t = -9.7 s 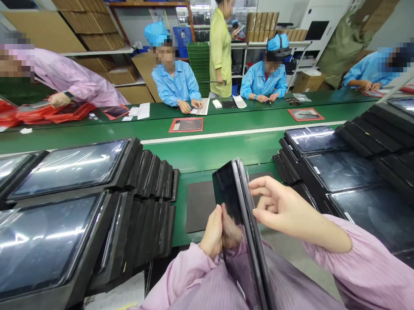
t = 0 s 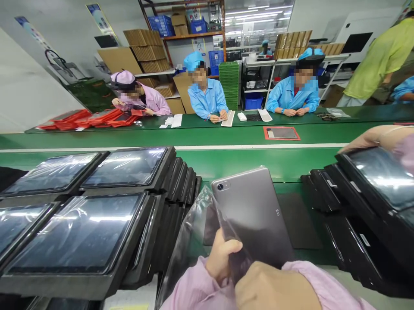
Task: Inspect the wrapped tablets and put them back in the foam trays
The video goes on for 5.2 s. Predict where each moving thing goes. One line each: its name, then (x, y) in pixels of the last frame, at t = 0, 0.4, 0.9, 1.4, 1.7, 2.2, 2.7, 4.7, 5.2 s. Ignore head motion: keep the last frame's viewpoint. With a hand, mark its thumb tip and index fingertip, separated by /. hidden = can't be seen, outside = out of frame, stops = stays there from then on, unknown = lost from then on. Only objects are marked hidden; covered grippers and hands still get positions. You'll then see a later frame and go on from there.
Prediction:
gray tablet wrapped in clear film: (254, 220) (231, 228) (252, 229) (306, 219) (303, 217) stops
gray tablet wrapped in clear film: hidden hidden (224, 230) (234, 227) (246, 223) (261, 213) (243, 212) hidden hidden
gray tablet wrapped in clear film: hidden hidden hidden hidden hidden hidden hidden outside (13, 222)
left hand: (240, 244)/(238, 227) (225, 232)/(220, 226) (223, 228)/(221, 224) (219, 236)/(218, 228) (226, 236)/(228, 224) (240, 238)/(243, 223) (232, 228)/(231, 218) outside unknown
right hand: outside (257, 221)/(259, 205) (264, 219)/(259, 217) (287, 217)/(285, 208) (272, 207)/(274, 216) (217, 276)/(222, 287) (285, 217)/(289, 225) unknown

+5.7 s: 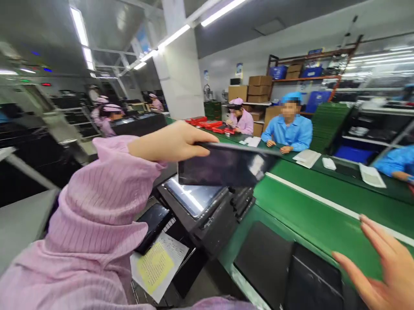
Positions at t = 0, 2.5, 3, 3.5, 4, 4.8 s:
gray tablet wrapped in clear film: (226, 165) (297, 299) outside (303, 290) (326, 307) (305, 275)
left hand: (205, 156)/(215, 149) (279, 299)/(272, 280) (291, 309)/(289, 299) (283, 263)/(277, 275) (295, 273)/(292, 278) unknown

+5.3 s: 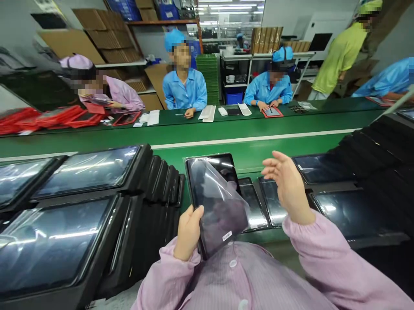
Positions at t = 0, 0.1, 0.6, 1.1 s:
gray tablet wrapped in clear film: (217, 203) (218, 200) (235, 210) (241, 212)
left hand: (206, 205)/(203, 213) (207, 206)/(205, 214) (214, 221)/(221, 210) (218, 226)/(226, 213)
right hand: (280, 159)/(273, 155) (266, 179)/(269, 164) (260, 205)/(258, 201) (257, 210)/(255, 206)

